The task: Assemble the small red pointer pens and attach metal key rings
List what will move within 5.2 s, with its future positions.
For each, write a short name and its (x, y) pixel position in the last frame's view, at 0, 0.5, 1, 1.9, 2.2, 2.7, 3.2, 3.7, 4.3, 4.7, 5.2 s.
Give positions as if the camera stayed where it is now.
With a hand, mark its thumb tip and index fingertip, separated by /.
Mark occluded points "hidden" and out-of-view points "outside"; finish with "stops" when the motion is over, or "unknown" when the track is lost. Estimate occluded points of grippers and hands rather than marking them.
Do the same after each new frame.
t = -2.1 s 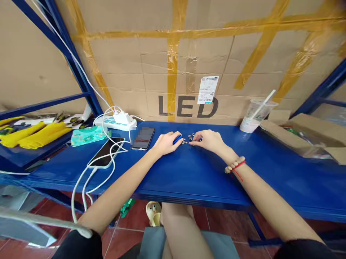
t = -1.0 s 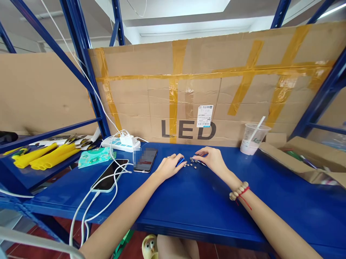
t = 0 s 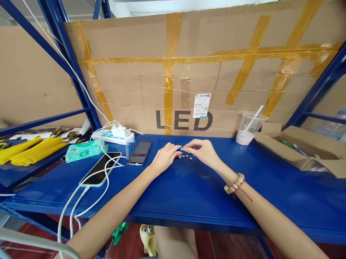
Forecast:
blue pointer pen: (179, 150) (180, 155) (180, 153) (179, 149) (177, 146) (177, 149) (166, 142) (168, 146) (172, 147) (172, 149) (173, 149)
left hand: (180, 151)/(182, 148) (181, 157)/(182, 155) (181, 154)/(182, 153) (177, 149)/(181, 147) (175, 147)/(178, 145) (176, 150)/(180, 149) (168, 141)/(170, 142) (175, 144)/(170, 149) (178, 147)/(174, 150) (179, 148)/(174, 153) (180, 148)/(175, 152)
right hand: (183, 149)/(183, 149) (184, 154)/(186, 162) (181, 151)/(187, 161) (181, 149)/(183, 159) (181, 148)/(179, 145) (183, 150)/(180, 147) (199, 152)/(201, 152) (186, 153)/(185, 154) (180, 156)/(180, 156) (180, 158)/(180, 159) (180, 155)/(183, 161)

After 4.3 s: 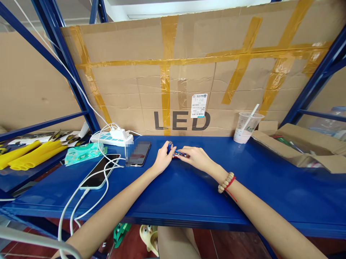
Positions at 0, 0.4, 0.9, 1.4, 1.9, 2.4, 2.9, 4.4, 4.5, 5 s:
blue pointer pen: (170, 147) (171, 149) (172, 149) (177, 148) (177, 147) (177, 147) (177, 152) (204, 148) stops
red pointer pen: (175, 157) hidden hidden hidden hidden hidden hidden (176, 152) (176, 150) (174, 148)
metal key ring clip with cap: hidden hidden hidden (188, 146) (183, 146) (182, 148) (184, 151) (212, 153) stops
left hand: (177, 147)/(172, 150) (178, 148)/(173, 153) (179, 148)/(174, 153) (179, 149)/(180, 153) (177, 147)/(179, 150) (177, 148)/(178, 146) (179, 150)/(180, 148) (175, 151)/(177, 152) (176, 150)/(178, 151) (175, 151)/(178, 149)
right hand: (178, 156)/(178, 156) (179, 158)/(179, 159) (179, 155)/(182, 161) (185, 145)/(183, 146) (182, 148)/(181, 146) (180, 154)/(177, 144) (178, 153)/(181, 155) (181, 158)/(179, 158) (182, 157)/(180, 158) (181, 158)/(182, 159)

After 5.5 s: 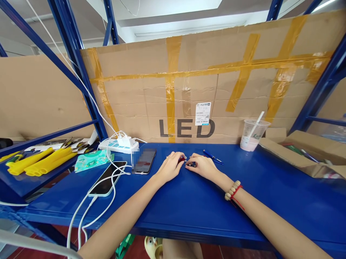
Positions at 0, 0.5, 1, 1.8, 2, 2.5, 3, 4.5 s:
right hand: (187, 166)/(187, 166) (187, 166)/(186, 166) (191, 156)/(191, 157) (185, 161)/(184, 162) (186, 159)/(186, 158) (194, 166)/(194, 168) (189, 160)/(188, 162) (191, 164)/(189, 161)

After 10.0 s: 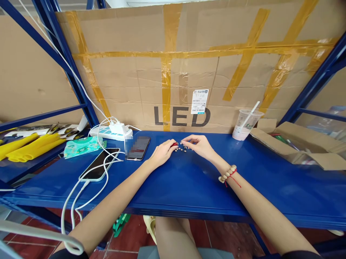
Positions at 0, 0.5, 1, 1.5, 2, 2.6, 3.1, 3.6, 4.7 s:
red pointer pen: (174, 145) (177, 148) (179, 152) (179, 147) (178, 149) (174, 148) (174, 150) stops
left hand: (177, 146)/(177, 147) (179, 148)/(180, 150) (179, 153)/(180, 151) (181, 149)/(181, 146) (180, 151)/(182, 150) (178, 147)/(181, 149) (181, 149)/(183, 151) stops
right hand: (182, 142)/(181, 143) (181, 147)/(182, 148) (182, 152)/(184, 153) (182, 148)/(185, 152) (180, 150)/(184, 156) (181, 148)/(180, 148) (184, 146)/(182, 148) (183, 148)/(184, 150) (182, 149)/(182, 148)

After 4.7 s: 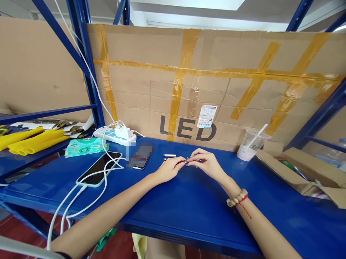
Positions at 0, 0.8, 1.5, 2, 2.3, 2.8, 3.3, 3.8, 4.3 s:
left hand: (184, 162)/(187, 166) (185, 166)/(185, 168) (186, 165)/(183, 167) (188, 162)/(189, 159) (188, 161)/(189, 160) (188, 167)/(187, 168) (185, 166)/(183, 169) (185, 164)/(189, 163) (184, 158)/(186, 158)
right hand: (188, 163)/(187, 162) (187, 164)/(189, 165) (187, 163)/(187, 164) (189, 157)/(187, 161) (190, 160)/(188, 158) (190, 165)/(191, 165) (185, 164)/(186, 167) (187, 160)/(187, 164) (197, 158)/(197, 159)

